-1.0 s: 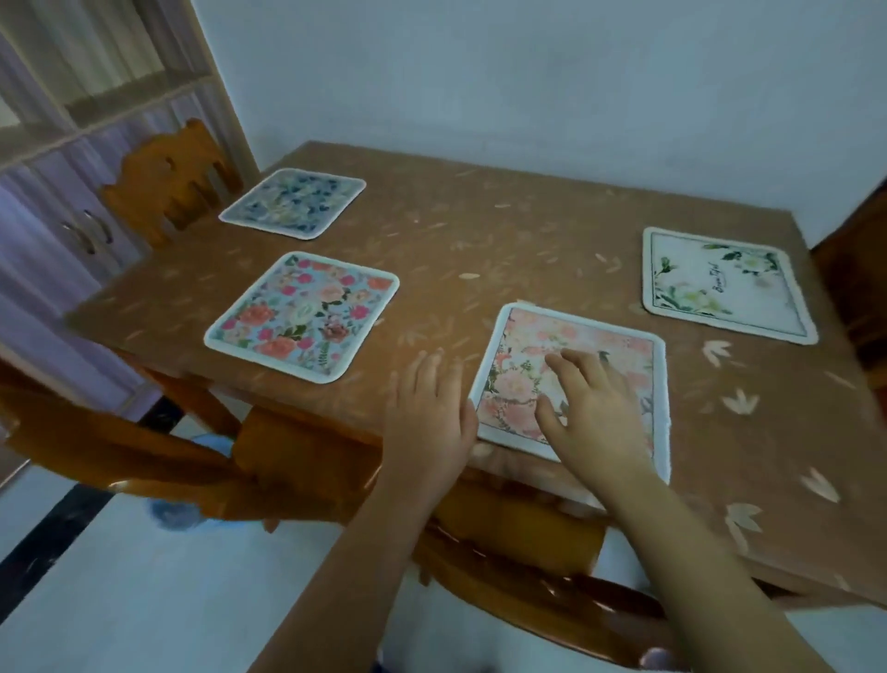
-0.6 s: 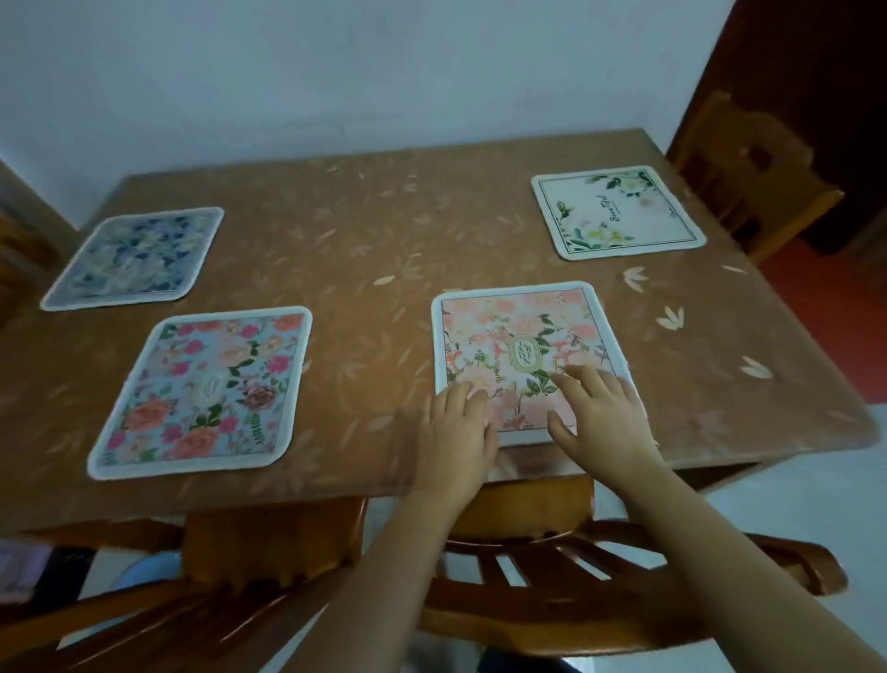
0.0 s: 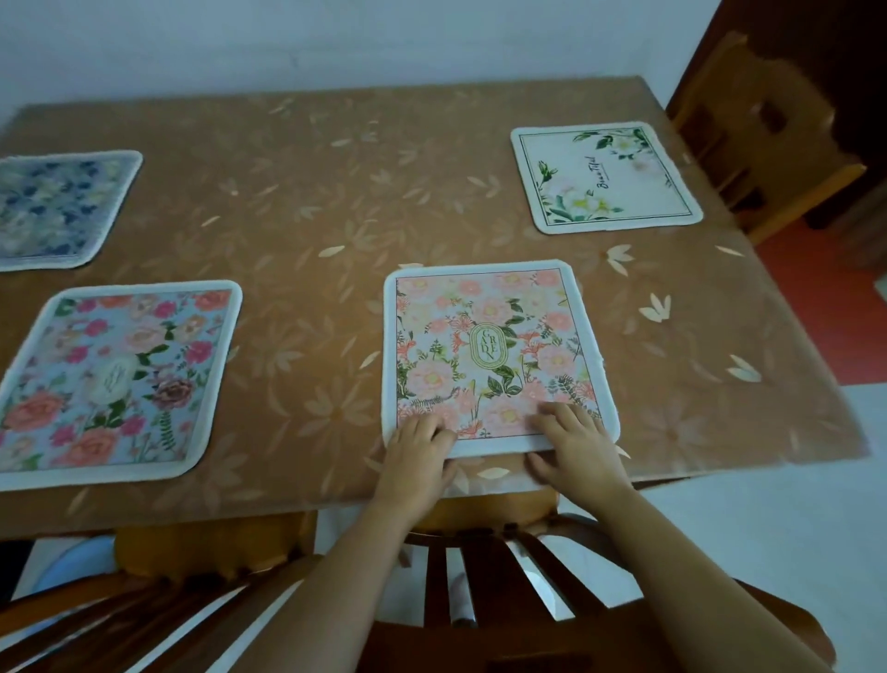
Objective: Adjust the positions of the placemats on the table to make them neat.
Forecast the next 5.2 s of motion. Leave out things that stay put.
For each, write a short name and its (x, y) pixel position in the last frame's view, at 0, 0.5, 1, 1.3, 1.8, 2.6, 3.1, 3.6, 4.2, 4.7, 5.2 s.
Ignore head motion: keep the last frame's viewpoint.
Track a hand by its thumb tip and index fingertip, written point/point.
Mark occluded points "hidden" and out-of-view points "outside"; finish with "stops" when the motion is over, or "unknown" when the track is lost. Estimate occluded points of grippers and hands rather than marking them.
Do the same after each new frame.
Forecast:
left hand: (457, 453)/(455, 431) (444, 466)/(447, 462) (448, 451)/(450, 451) (450, 462)/(451, 461) (444, 447)/(444, 445) (417, 409)/(403, 367) (106, 459)/(91, 413) outside/(6, 425) (48, 481)/(53, 447) (38, 493)/(26, 490) (37, 504)/(31, 493)
right hand: (527, 453)/(529, 420) (540, 450)/(531, 428) (539, 452)/(530, 432) (541, 455)/(532, 434) (538, 456)/(540, 449) (501, 423)/(505, 385) (253, 452)/(267, 403) (102, 464)/(130, 414) (102, 465)/(129, 427) (118, 485)/(131, 469) (118, 481)/(129, 476)

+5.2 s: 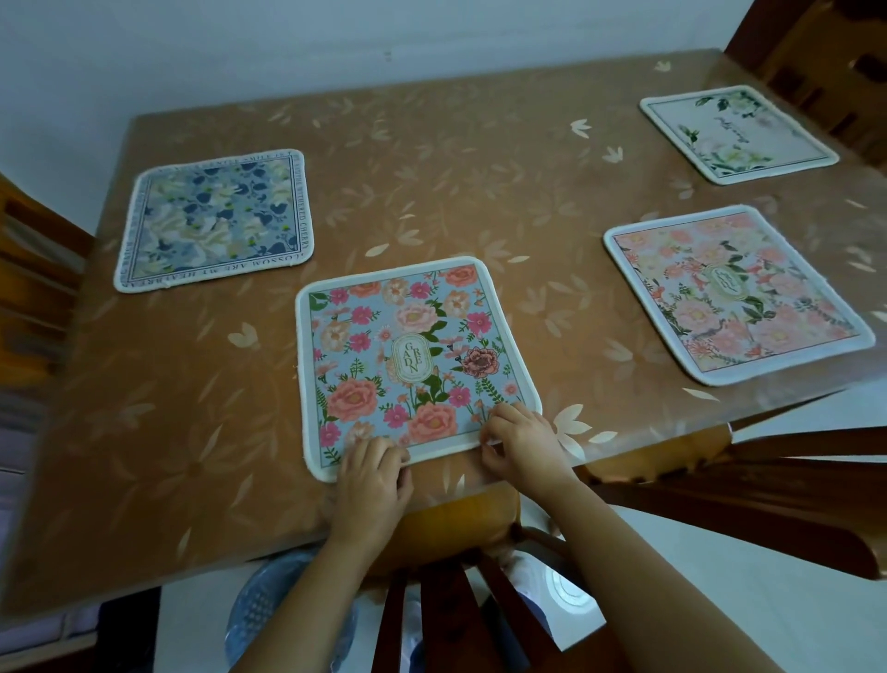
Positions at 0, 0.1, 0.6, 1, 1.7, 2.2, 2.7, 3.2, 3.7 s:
light blue placemat with pink roses: (412, 358) (411, 358) (435, 352) (434, 353) (434, 350) (428, 352) stops
left hand: (401, 483)/(402, 470) (399, 479)/(401, 472) (425, 464)/(426, 463) (409, 478)/(412, 468) (407, 466)/(408, 463) (405, 473)/(405, 470) (400, 471)/(400, 467) (389, 473)/(387, 471) (390, 477)/(389, 472)
right hand: (484, 445)/(487, 439) (484, 444)/(486, 439) (513, 437)/(516, 433) (511, 435)/(514, 432) (507, 434)/(509, 430) stops

